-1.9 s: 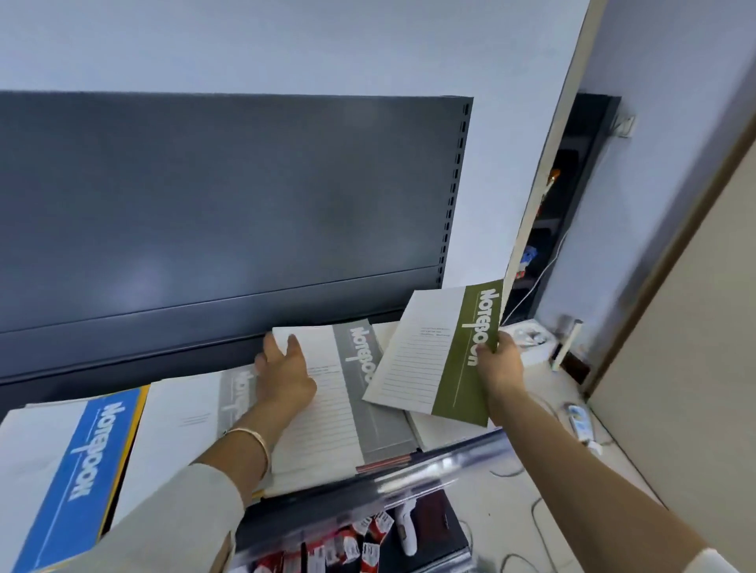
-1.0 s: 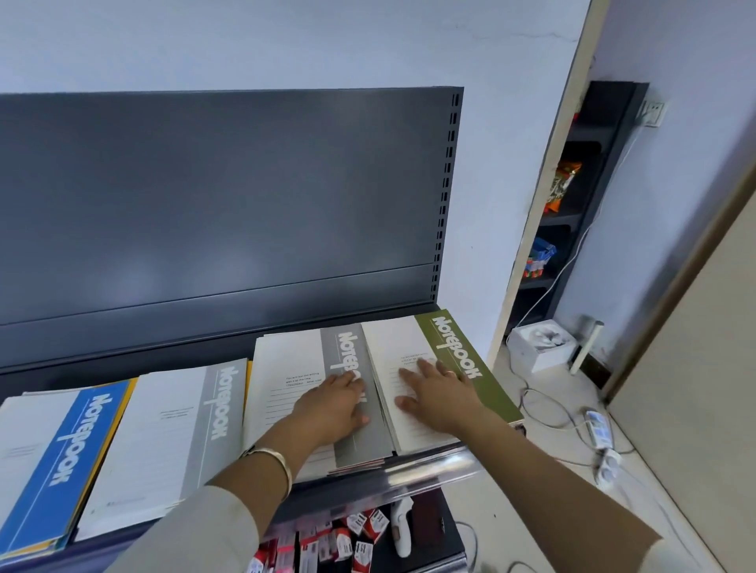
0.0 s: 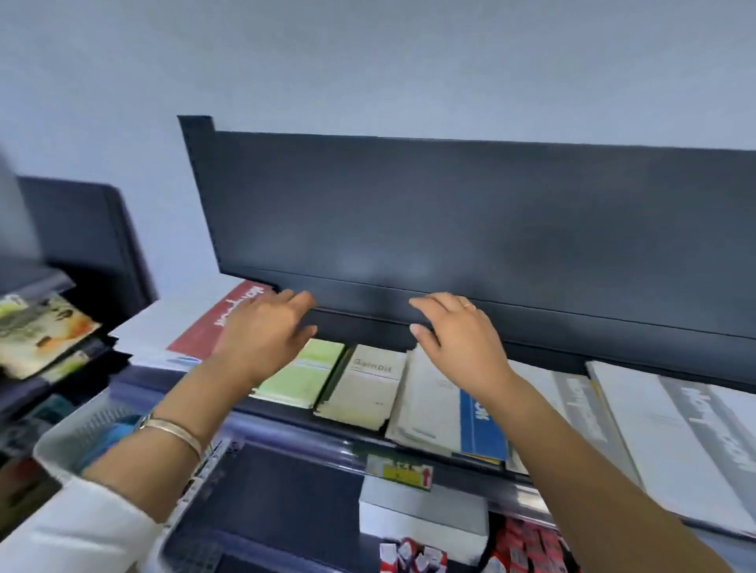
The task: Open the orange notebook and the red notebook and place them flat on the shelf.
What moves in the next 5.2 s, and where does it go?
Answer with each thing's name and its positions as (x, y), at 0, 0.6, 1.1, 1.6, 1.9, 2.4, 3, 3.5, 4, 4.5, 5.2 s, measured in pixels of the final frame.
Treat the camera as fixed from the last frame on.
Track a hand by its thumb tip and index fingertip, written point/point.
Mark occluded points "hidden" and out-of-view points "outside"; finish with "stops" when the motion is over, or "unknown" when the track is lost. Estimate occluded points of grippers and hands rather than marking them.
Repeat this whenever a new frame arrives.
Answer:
red and white notebook: (193, 319) (193, 319) (193, 319) (193, 312) (192, 313) (196, 277) (251, 294) (260, 290) (424, 328) (569, 401) (586, 413)
gray and white notebook: hidden hidden hidden hidden hidden hidden (193, 311) (188, 284) (340, 307) (452, 384) (449, 395)
left hand: (318, 322)/(315, 298) (137, 282)/(142, 269) (150, 269)/(159, 260) (173, 299)/(180, 277) (171, 304)/(173, 300) (160, 261)/(165, 251) (190, 313)/(176, 298) (174, 269)/(182, 262) (319, 296)/(328, 284) (427, 367)/(438, 329) (481, 399)/(487, 398)
right hand: (413, 321)/(411, 297) (213, 283)/(213, 269) (198, 285)/(206, 273) (187, 320)/(215, 299) (174, 319)/(198, 298) (222, 291)/(244, 291) (271, 294)/(277, 295) (283, 296)/(288, 295) (463, 348)/(459, 344) (634, 426)/(637, 422) (645, 420)/(644, 411)

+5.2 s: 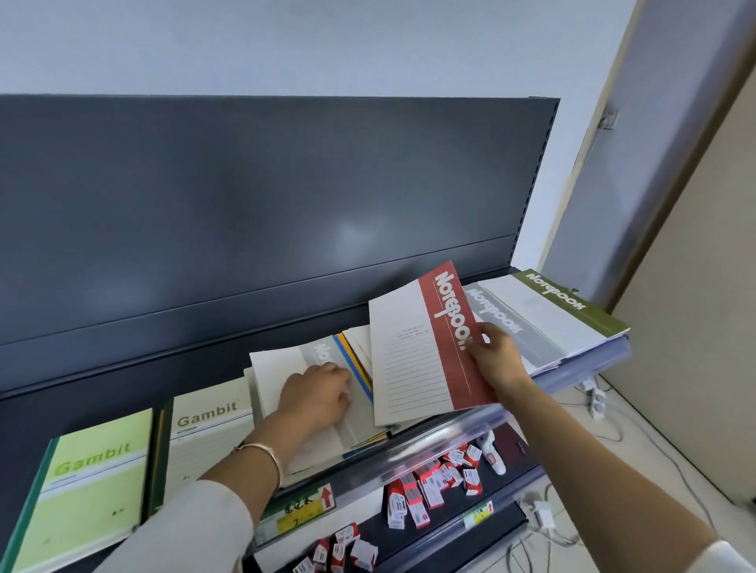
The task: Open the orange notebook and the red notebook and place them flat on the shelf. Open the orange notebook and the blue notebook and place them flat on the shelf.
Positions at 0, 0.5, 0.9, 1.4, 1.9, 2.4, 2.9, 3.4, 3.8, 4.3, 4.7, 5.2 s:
red and white notebook: (428, 348) (486, 330) (484, 335) (485, 329) stops
orange and white notebook: outside outside outside outside outside outside outside outside outside outside outside (253, 390)
blue and white notebook: hidden hidden hidden hidden hidden hidden hidden outside outside outside (9, 436) (376, 370)
left hand: (345, 385)/(348, 378) (448, 335)/(447, 327) (465, 334)/(458, 326) (435, 330)/(428, 320) (162, 398)/(161, 368) outside outside outside outside outside outside (205, 359)/(207, 329)
right hand: (468, 334)/(463, 327) (529, 308)/(520, 308) (519, 320)/(518, 305) (479, 347)/(468, 325) (261, 363)/(249, 332) outside outside outside outside outside (11, 393)/(33, 380) (407, 347)/(413, 332)

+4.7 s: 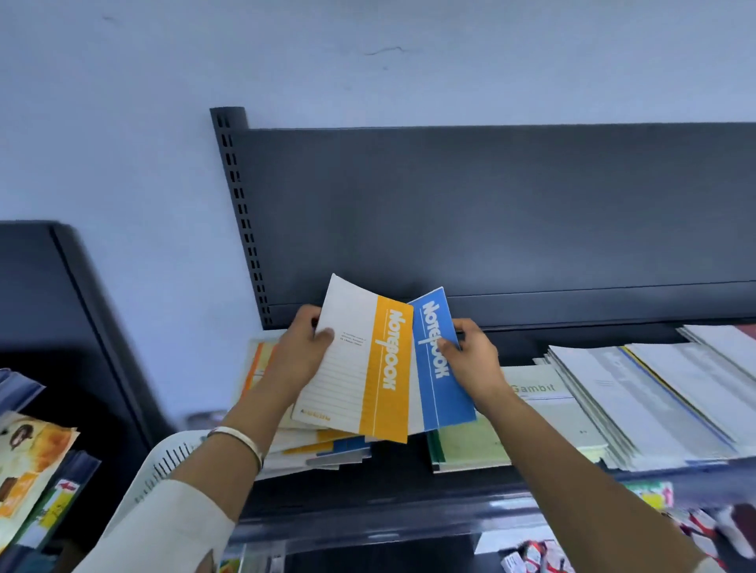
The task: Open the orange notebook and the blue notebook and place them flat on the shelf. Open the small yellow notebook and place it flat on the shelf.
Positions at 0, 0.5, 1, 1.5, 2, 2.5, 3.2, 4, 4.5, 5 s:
orange and white notebook: (358, 359) (615, 373) (623, 407) (621, 405) (613, 405) (618, 393) stops
blue and white notebook: (428, 364) (735, 389) outside outside (715, 398) (701, 386) stops
small yellow Gambit notebook: hidden (294, 373) (294, 373) (294, 373) (294, 373) (294, 373) (294, 373) (294, 373) (277, 392) (261, 386)
left hand: (327, 325)/(330, 316) (578, 340)/(570, 316) (607, 381)/(607, 352) (689, 414)/(665, 382) (679, 401)/(651, 362) (679, 398)/(645, 368) (372, 405)/(359, 384) (256, 379)/(248, 366) (247, 368)/(240, 368) (223, 362)/(216, 370)
right hand: (442, 334)/(445, 328) outside outside outside (741, 371)/(739, 353) (699, 391)/(676, 369) (451, 374)/(432, 348) (320, 371)/(314, 354) (284, 382)/(287, 348) (269, 364)/(274, 336)

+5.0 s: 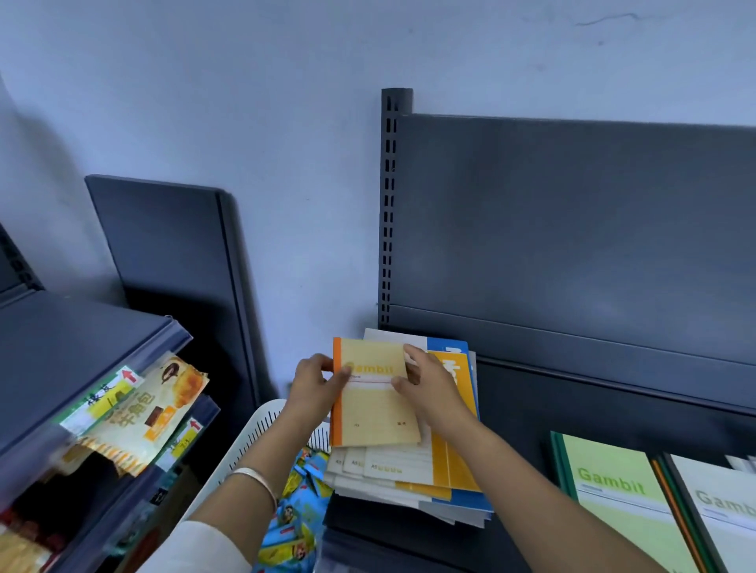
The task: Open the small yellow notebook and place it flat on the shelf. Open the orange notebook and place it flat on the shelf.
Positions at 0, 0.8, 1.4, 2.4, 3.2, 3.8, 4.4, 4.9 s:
small yellow Gambit notebook: (376, 392) (533, 381) (732, 510) (751, 543) outside stops
small yellow Gambit notebook: hidden (486, 373) (625, 495) (629, 513) (627, 505) stops
orange and white notebook: (425, 455) (425, 455) (425, 455) (425, 455) (425, 455) (436, 395) (517, 372) outside
orange and white notebook: hidden hidden hidden hidden hidden (371, 407) (438, 371) outside
left hand: (348, 361)/(339, 366) (482, 349)/(486, 331) (584, 468)/(588, 445) (628, 500)/(611, 461) (367, 403)/(364, 372) (362, 397)/(355, 377) (411, 348)/(413, 325) outside
right hand: (393, 375)/(399, 344) (570, 383)/(573, 373) outside (700, 507)/(682, 474) (415, 434)/(451, 388) (467, 392)/(483, 378) (551, 375)/(560, 359) outside

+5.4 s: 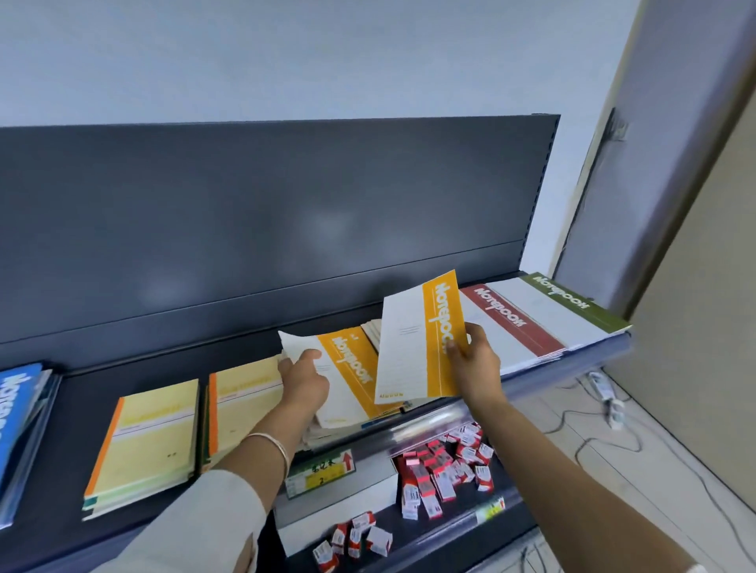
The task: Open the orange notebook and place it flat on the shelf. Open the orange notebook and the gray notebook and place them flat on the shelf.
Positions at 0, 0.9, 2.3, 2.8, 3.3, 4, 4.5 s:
orange and white notebook: (422, 340) (429, 351) (287, 394) hidden hidden hidden hidden
orange and white notebook: (340, 376) (342, 381) (354, 383) stops
left hand: (306, 381)/(316, 350) (384, 367)/(374, 348) outside outside outside outside outside
right hand: (450, 337)/(457, 326) (434, 348)/(433, 328) outside outside outside outside outside

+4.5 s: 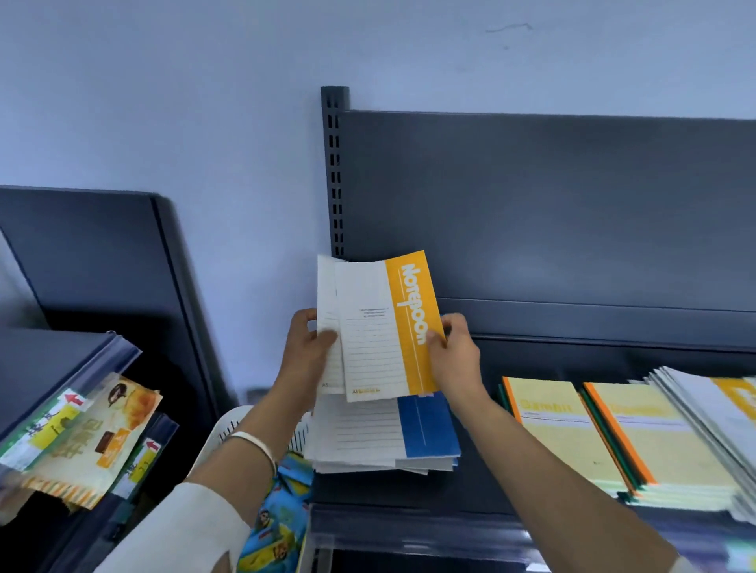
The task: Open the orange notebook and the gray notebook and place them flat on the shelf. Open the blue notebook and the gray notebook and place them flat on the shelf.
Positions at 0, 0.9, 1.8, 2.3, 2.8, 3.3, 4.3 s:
orange and white notebook: (390, 327) outside outside outside outside outside hidden
gray and white notebook: (331, 325) (707, 402) (715, 442) (709, 441) (718, 428) stops
left hand: (329, 329)/(327, 313) (732, 408)/(710, 379) outside outside outside (612, 396)/(590, 378) (340, 390)/(317, 369)
right hand: (434, 324)/(435, 323) outside outside outside outside (683, 385)/(651, 363) (413, 394)/(403, 357)

